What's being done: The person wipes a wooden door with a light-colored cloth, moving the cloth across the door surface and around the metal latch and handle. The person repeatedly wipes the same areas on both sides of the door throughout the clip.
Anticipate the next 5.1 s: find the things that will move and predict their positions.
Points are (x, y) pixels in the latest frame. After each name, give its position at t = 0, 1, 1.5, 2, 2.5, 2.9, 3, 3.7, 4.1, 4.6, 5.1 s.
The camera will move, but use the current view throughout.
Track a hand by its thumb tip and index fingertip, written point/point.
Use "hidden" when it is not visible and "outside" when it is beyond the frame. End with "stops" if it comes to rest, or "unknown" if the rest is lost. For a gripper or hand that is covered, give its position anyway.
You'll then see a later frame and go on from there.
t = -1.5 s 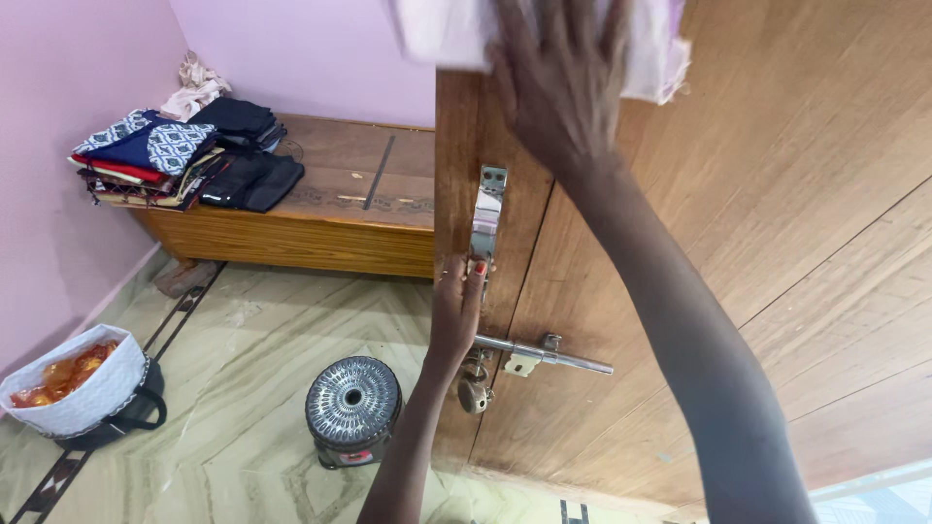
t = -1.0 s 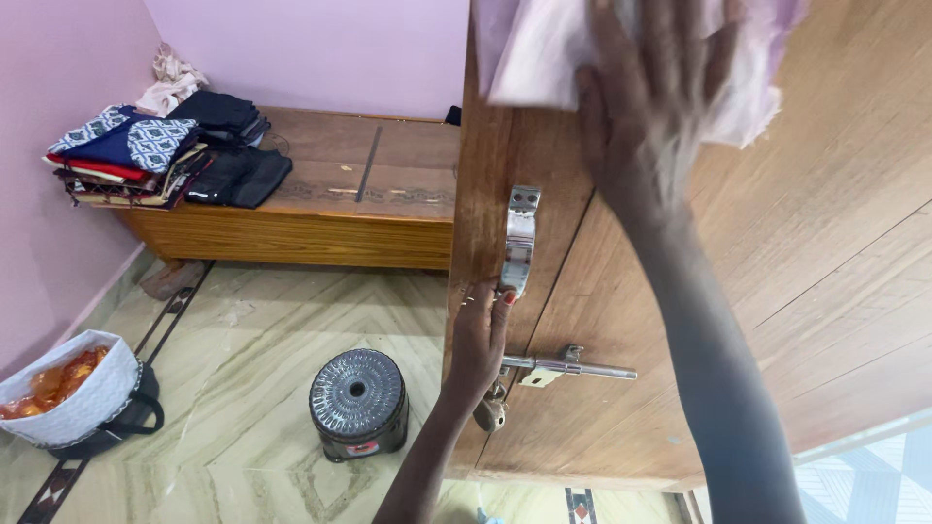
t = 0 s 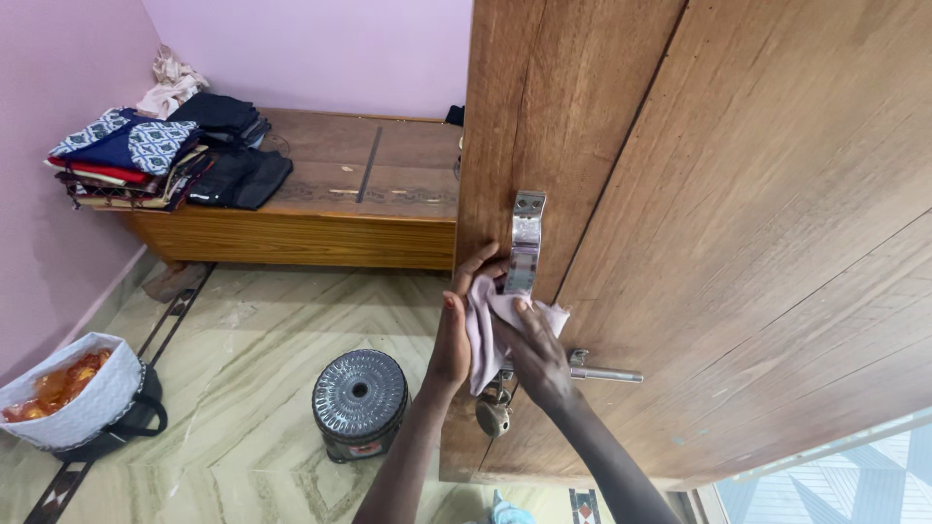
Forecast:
light pink cloth: (502, 327) (779, 120) (861, 119) (818, 314) (662, 348) (653, 266) (644, 281) (686, 228) (720, 344) (572, 374) (518, 386)
wooden door with metal handle and latch: (677, 247) (694, 273) (695, 273) (705, 279) (702, 276) (707, 281) (707, 283) (720, 301) (712, 289) (693, 271) (662, 271)
left hand: (447, 304)/(487, 263) (530, 319)/(537, 317) (532, 316)/(538, 314) (548, 298)/(556, 305) (544, 301)/(552, 311) (544, 304)/(551, 315) (543, 304)/(551, 317) (544, 312)/(556, 324) (540, 312)/(552, 322) (532, 303)/(544, 312) (496, 347)/(503, 330)
right hand: (508, 334)/(499, 314) (689, 117)/(779, 70) (801, 96)/(868, 43) (771, 266)/(833, 266) (631, 337)/(673, 319) (588, 283)/(621, 247) (587, 289)/(612, 253) (611, 255)/(641, 216) (706, 351)/(730, 343) (572, 382)/(571, 351) (519, 386)/(520, 372)

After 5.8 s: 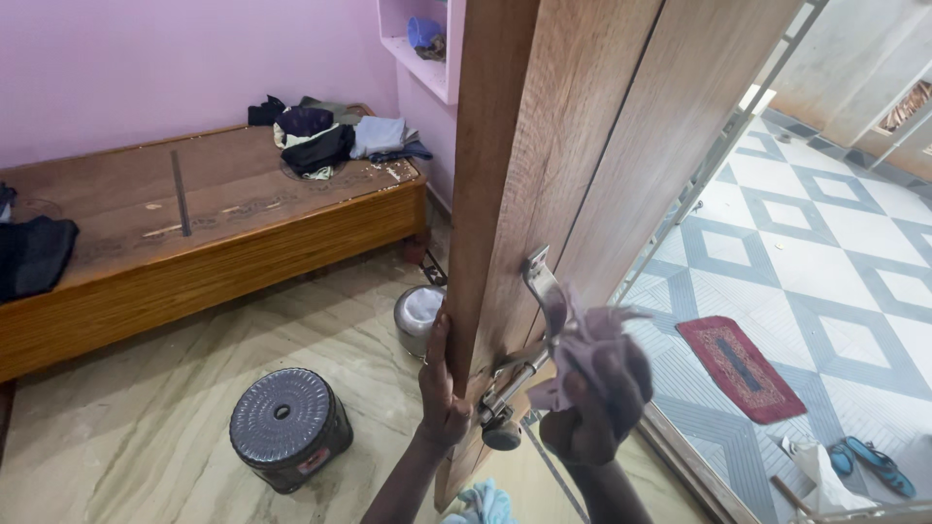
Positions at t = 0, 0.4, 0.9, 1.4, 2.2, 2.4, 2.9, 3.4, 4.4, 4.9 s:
light pink cloth: (585, 354) (481, 354) (546, 344) (666, 404) (878, 405) (840, 419) (726, 382) (725, 333) (689, 220) (737, 217)
wooden door with metal handle and latch: (582, 204) (525, 196) (586, 205) (736, 228) (798, 243) (768, 244) (749, 248) (732, 251) (706, 174) (695, 124)
left hand: (454, 403)/(435, 316) (380, 389)/(423, 307) (425, 422)/(478, 335) (592, 428)/(633, 356) (691, 369)/(693, 352) (680, 379)/(679, 361) (666, 391)/(677, 356) (670, 394)/(684, 367) (652, 301)/(666, 285) (678, 200)/(689, 181)
right hand: (541, 366)/(558, 364) (409, 368)/(406, 341) (505, 364)/(535, 353) (647, 409)/(665, 403) (775, 368)/(785, 344) (740, 370)/(758, 340) (687, 361)/(688, 321) (684, 319)/(682, 290) (671, 210)/(682, 192) (703, 217)/(729, 188)

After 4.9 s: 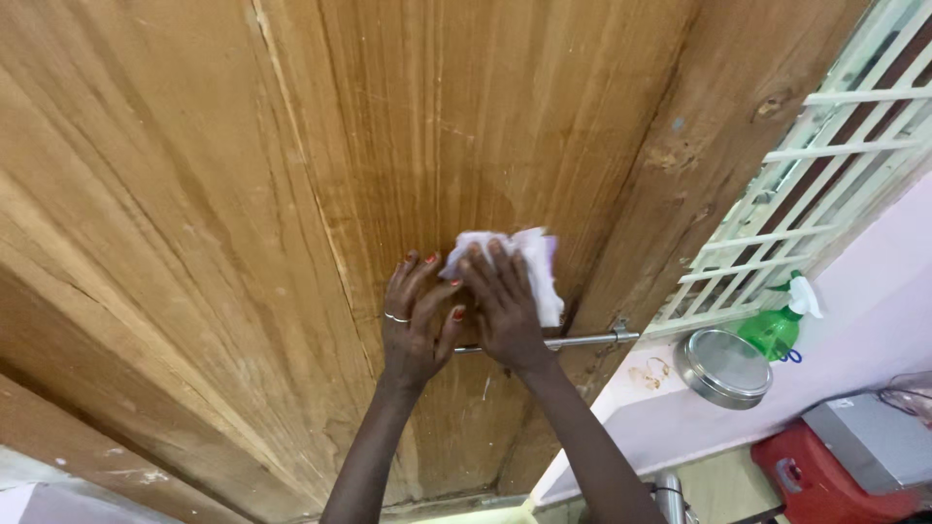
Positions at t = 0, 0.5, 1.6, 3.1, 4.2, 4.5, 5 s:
light pink cloth: (513, 269) (538, 234) (484, 149) (491, 213) (497, 335) (490, 329) (526, 210)
left hand: (458, 305)/(452, 282) (476, 311)/(462, 276) (571, 327)/(557, 285) (530, 276)/(513, 200) (508, 300)/(481, 292) (485, 309)/(475, 300) (518, 247)/(535, 216)
right hand: (480, 292)/(479, 253) (496, 252)/(497, 219) (455, 173)/(478, 103) (531, 173)/(542, 142) (489, 265)/(483, 240) (498, 265)/(495, 241) (489, 243)/(524, 197)

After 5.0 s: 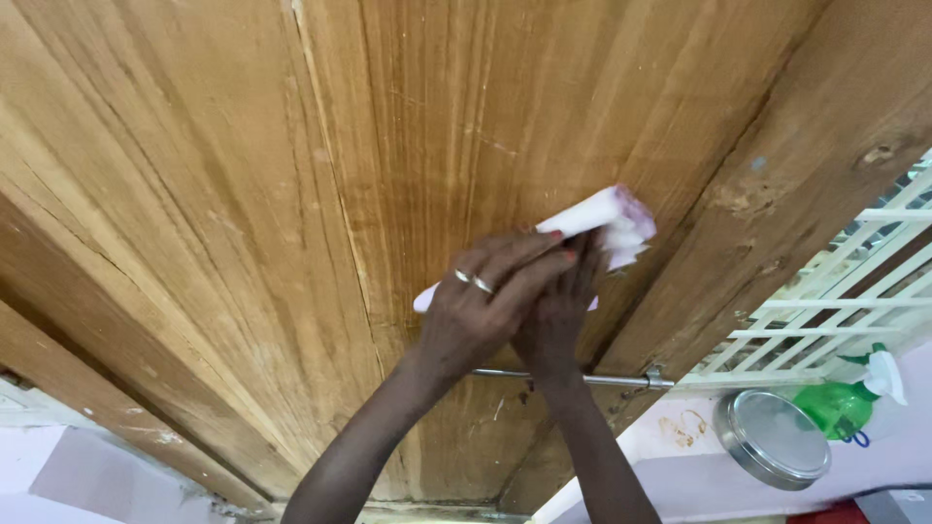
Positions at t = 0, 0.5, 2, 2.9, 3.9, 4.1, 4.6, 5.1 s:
light pink cloth: (561, 245) (447, 248) (474, 275) (475, 183) (595, 385) (597, 383) (616, 411) (655, 433)
wooden door with metal handle and latch: (430, 240) (430, 240) (430, 240) (430, 240) (430, 240) (452, 286) (473, 291) (501, 299)
left hand: (542, 286)/(566, 256) (467, 307)/(453, 258) (472, 312)/(478, 279) (511, 218)/(513, 162) (628, 398)/(630, 379) (642, 393)/(632, 376) (657, 418)/(645, 400) (678, 441)/(666, 427)
right hand: (516, 271)/(562, 227) (452, 298)/(446, 250) (494, 363)/(490, 352) (508, 380)/(510, 374) (707, 364)/(784, 344) (704, 365)/(772, 339) (763, 383)/(745, 355) (778, 409)/(754, 382)

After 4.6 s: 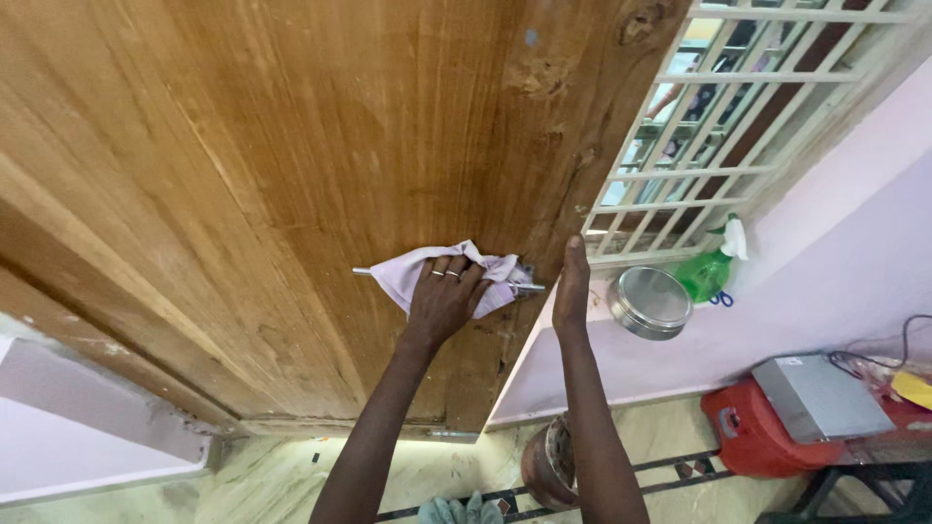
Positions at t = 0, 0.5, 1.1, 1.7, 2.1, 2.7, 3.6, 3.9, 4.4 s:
light pink cloth: (451, 279) (476, 290) (575, 309) (397, 495) outside outside outside outside outside
wooden door with metal handle and latch: (364, 204) (407, 212) (411, 231) (250, 305) outside outside outside outside outside
left hand: (488, 282)/(478, 268) (494, 295)/(487, 285) (596, 323)/(612, 300) (438, 484)/(441, 470) outside outside outside outside outside
right hand: (576, 241)/(576, 223) (590, 262)/(583, 246) (545, 330)/(538, 309) outside/(474, 446) outside outside outside outside outside

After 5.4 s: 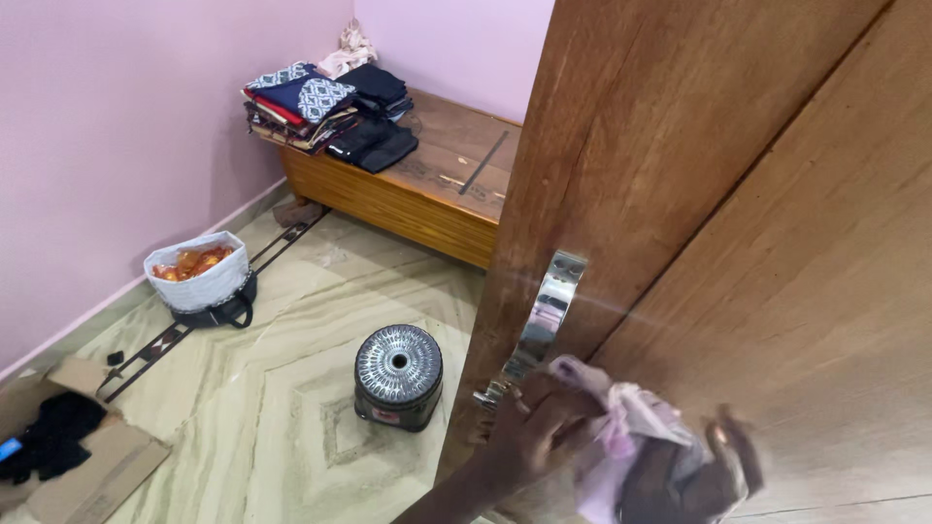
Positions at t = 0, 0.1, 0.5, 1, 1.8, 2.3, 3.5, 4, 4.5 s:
light pink cloth: (619, 434) (644, 423) (687, 386) (690, 395) (828, 459) (736, 430) (794, 172) (928, 491) (729, 385)
wooden door with metal handle and latch: (728, 262) (724, 260) (700, 260) (693, 291) (698, 329) (711, 314) (742, 330) (750, 348) (790, 372)
left hand: (589, 421)/(583, 406) (628, 400)/(622, 381) (548, 393)/(537, 372) (527, 372)/(510, 331) (519, 353)/(502, 311) (516, 339)/(492, 297) (576, 434)/(587, 421) (580, 434)/(588, 416) (590, 441)/(594, 420)
right hand: (649, 436)/(676, 435) (647, 433)/(674, 444) (634, 389)/(716, 375) (609, 381)/(679, 361) (850, 450)/(925, 473) (670, 414)/(735, 408) (739, 161)/(799, 105) (833, 446)/(931, 463) (670, 387)/(726, 368)

